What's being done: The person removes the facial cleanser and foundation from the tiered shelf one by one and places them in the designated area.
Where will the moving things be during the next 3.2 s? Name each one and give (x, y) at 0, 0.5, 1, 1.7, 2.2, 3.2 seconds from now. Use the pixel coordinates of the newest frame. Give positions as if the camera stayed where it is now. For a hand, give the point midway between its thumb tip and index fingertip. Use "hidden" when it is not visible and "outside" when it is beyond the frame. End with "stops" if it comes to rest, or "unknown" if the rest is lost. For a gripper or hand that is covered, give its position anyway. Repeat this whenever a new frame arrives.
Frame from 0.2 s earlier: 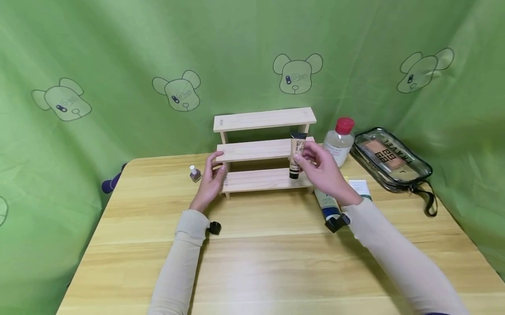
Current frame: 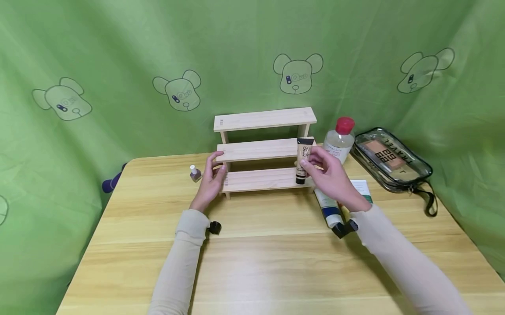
beige foundation tube with black cap: (303, 161) (313, 183) (319, 204) (334, 232) (340, 245) (346, 251)
right hand: (313, 159) (323, 182) (330, 199) (344, 223) (348, 235) (355, 237)

